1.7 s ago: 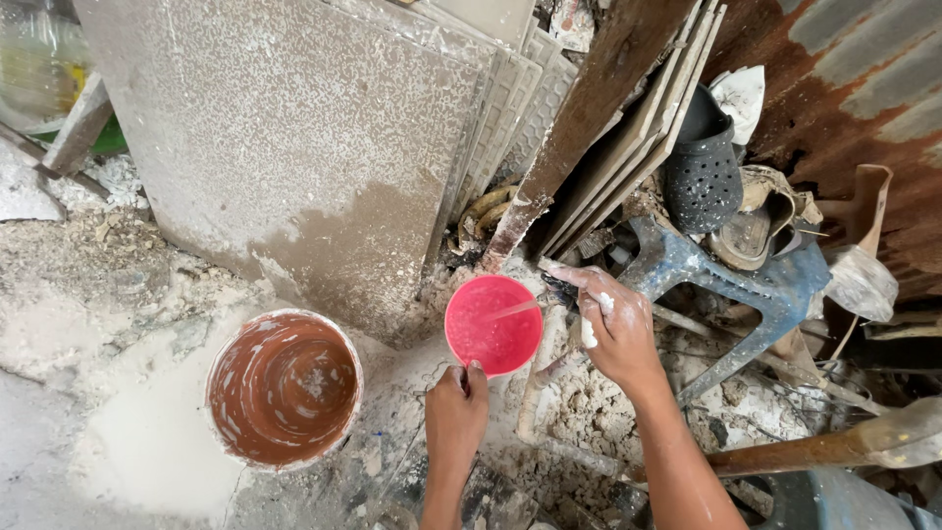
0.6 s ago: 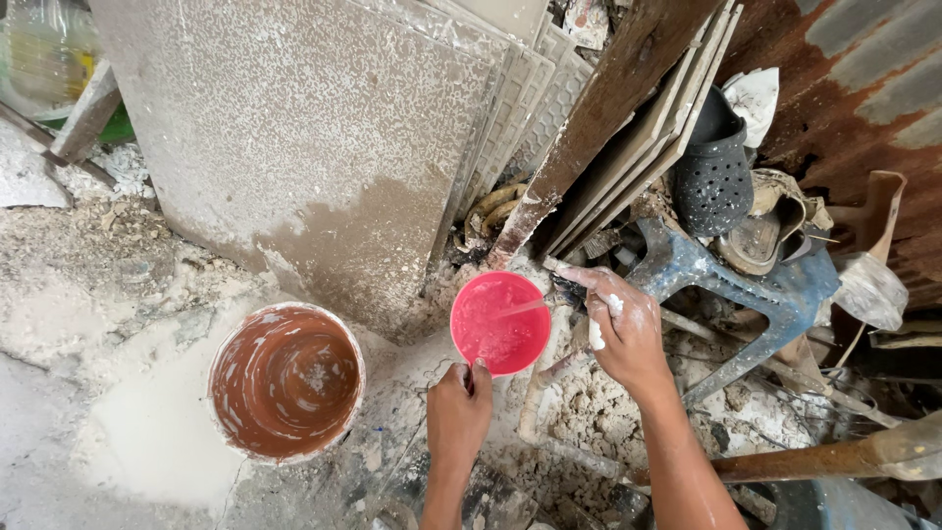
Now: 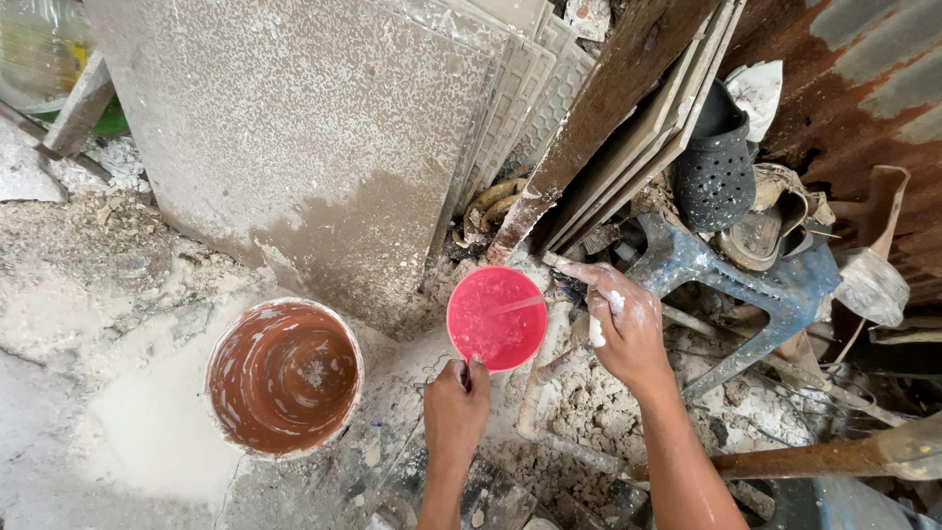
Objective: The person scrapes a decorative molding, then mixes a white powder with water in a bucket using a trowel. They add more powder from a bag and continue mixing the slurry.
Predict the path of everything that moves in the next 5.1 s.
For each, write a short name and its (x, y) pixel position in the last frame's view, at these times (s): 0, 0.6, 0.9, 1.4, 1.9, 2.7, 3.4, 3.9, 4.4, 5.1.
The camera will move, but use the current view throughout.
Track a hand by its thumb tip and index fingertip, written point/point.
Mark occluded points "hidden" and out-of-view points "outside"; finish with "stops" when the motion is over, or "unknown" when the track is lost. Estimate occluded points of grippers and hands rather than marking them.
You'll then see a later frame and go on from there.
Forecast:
pink plastic water dipper: (496, 318) (498, 319) (498, 319) (498, 320) (501, 320) (504, 323) (455, 327) (293, 364) (291, 380) (267, 382)
left hand: (476, 363)/(477, 388) (478, 363)/(479, 389) (479, 363)/(480, 388) (481, 364)/(481, 388) (483, 362)/(480, 382) (484, 365)/(480, 386) (429, 372)/(425, 402) (286, 411)/(295, 436) (296, 410)/(295, 430) (300, 420)/(286, 426)
right hand: (598, 290)/(569, 269) (596, 289)/(571, 272) (598, 288)/(569, 269) (598, 290)/(569, 269) (595, 293)/(571, 271) (601, 302)/(565, 283) (615, 324)/(598, 338) (368, 382)/(364, 357) (346, 385)/(348, 375) (418, 362)/(411, 350)

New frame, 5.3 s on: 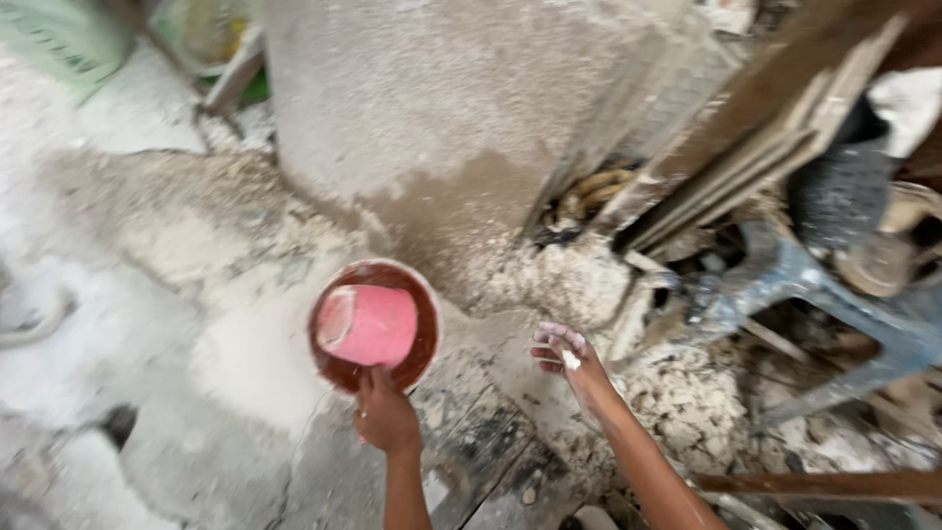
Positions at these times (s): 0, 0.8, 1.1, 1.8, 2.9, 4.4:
pink plastic water dipper: (368, 325) outside outside outside hidden hidden
brown plastic bucket: (374, 328) (374, 328) (374, 328) (351, 365) outside outside
left hand: (389, 376)/(380, 365) outside (333, 241)/(315, 219) (192, 389)/(184, 429) unknown
right hand: (549, 336)/(540, 328) (576, 398)/(555, 383) (469, 331)/(467, 326) (419, 301)/(454, 292) outside outside

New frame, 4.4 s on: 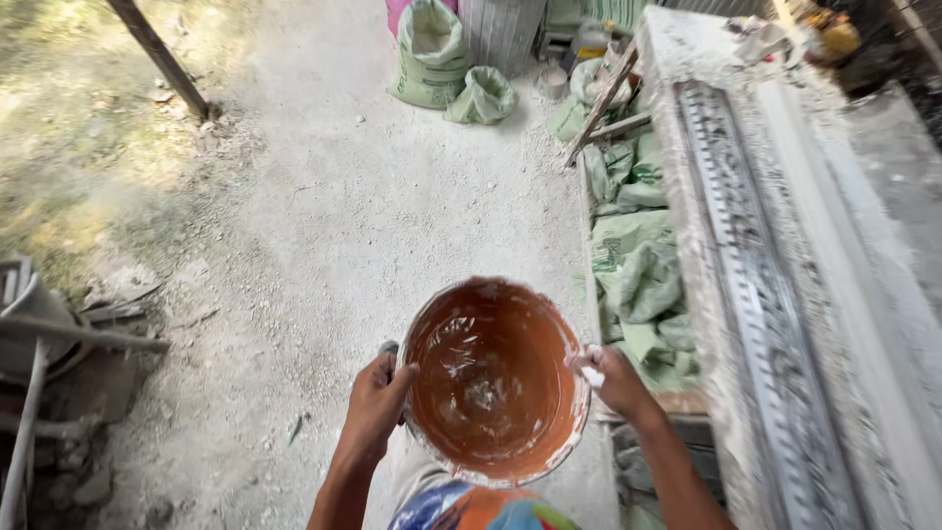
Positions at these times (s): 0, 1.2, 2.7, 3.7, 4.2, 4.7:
brown plastic bucket: (493, 383) (411, 66) (440, 116) stops
left hand: (413, 366)/(405, 385) (386, 31)/(377, 36) (428, 43)/(438, 39) (441, 43)/(456, 31) (442, 38)/(456, 29) (456, 18)/(464, 5)
right hand: (572, 360)/(576, 372) (441, 92)/(443, 95) (449, 77)/(453, 80) (443, 69)/(453, 75) (435, 55)/(446, 62) (439, 39)/(450, 42)

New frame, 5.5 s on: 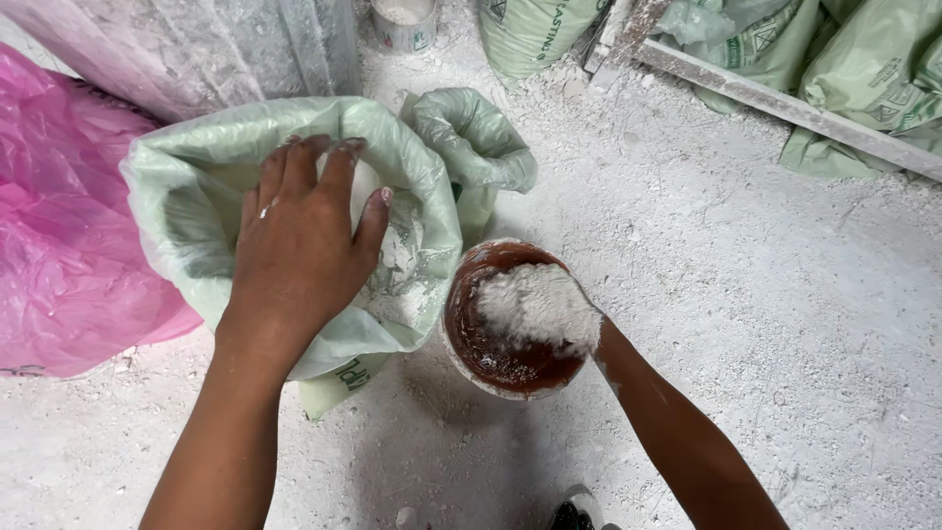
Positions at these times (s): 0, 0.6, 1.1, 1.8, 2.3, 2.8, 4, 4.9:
open pale green sack of white powder: (302, 236) (307, 240) (304, 239) (309, 237) (310, 235) (310, 235) (288, 233) (320, 242)
left hand: (379, 201)/(344, 146) (249, 225)/(237, 148) (268, 241)/(249, 175) (273, 200)/(243, 156) (294, 180)/(236, 136) (428, 289)/(394, 217) (238, 229)/(214, 161) (271, 199)/(228, 147)
right hand: (497, 286)/(493, 267) (368, 210)/(374, 190) (296, 268)/(301, 248) (283, 286)/(277, 266) (457, 281)/(440, 263) (506, 317)/(497, 298) (283, 233)/(292, 218) (270, 246)/(272, 224)

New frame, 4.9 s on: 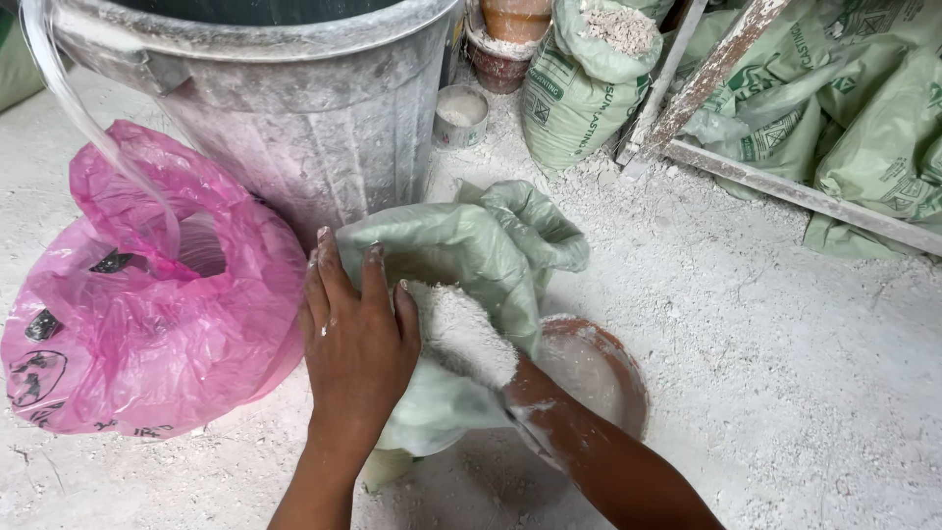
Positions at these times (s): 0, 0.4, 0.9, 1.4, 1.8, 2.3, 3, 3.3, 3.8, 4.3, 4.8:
left hand: (401, 288)/(371, 246) (480, 312)/(455, 268) (558, 383)/(548, 341) (418, 322)/(381, 279) (383, 314)/(361, 291) (390, 302)/(366, 278) (424, 288)/(378, 252) (452, 283)/(410, 244) (382, 297)/(361, 248) (383, 305)/(371, 270) (392, 295)/(380, 263)
right hand: (384, 325)/(379, 305) (553, 332)/(534, 312) (563, 364)/(553, 349) (485, 288)/(473, 279) (385, 322)/(378, 299) (406, 350)/(393, 325) (554, 344)/(535, 317) (569, 381)/(554, 359) (553, 304)/(546, 275) (378, 355)/(372, 335) (396, 380)/(394, 356)

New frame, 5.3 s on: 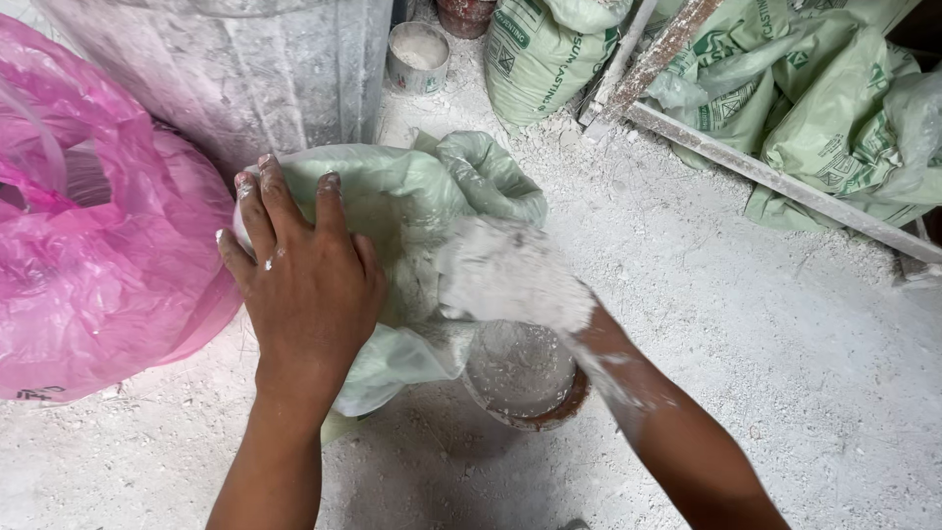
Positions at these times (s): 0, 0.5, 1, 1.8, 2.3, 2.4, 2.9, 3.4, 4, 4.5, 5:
open pale green sack of white powder: (371, 272) (361, 275) (372, 269) (373, 279) (381, 277) (376, 278) (365, 278) (371, 272) (382, 267) (377, 275) (343, 278)
left hand: (355, 238)/(318, 178) (375, 244)/(339, 193) (286, 241)/(273, 183) (301, 266)/(304, 219) (315, 240)/(304, 194) (314, 233)/(297, 194) (348, 218)/(303, 180) (368, 207)/(326, 172) (309, 250)/(304, 196) (319, 232)/(300, 190) (510, 436)/(515, 417)
right hand: (460, 275)/(453, 260) (530, 340)/(524, 333) (444, 269)/(437, 273) (314, 317)/(328, 302) (344, 333)/(351, 318) (342, 327)/(348, 310) (518, 325)/(512, 313) (536, 317)/(528, 307) (331, 306)/(336, 289) (335, 318)/(342, 302) (524, 302)/(516, 303)

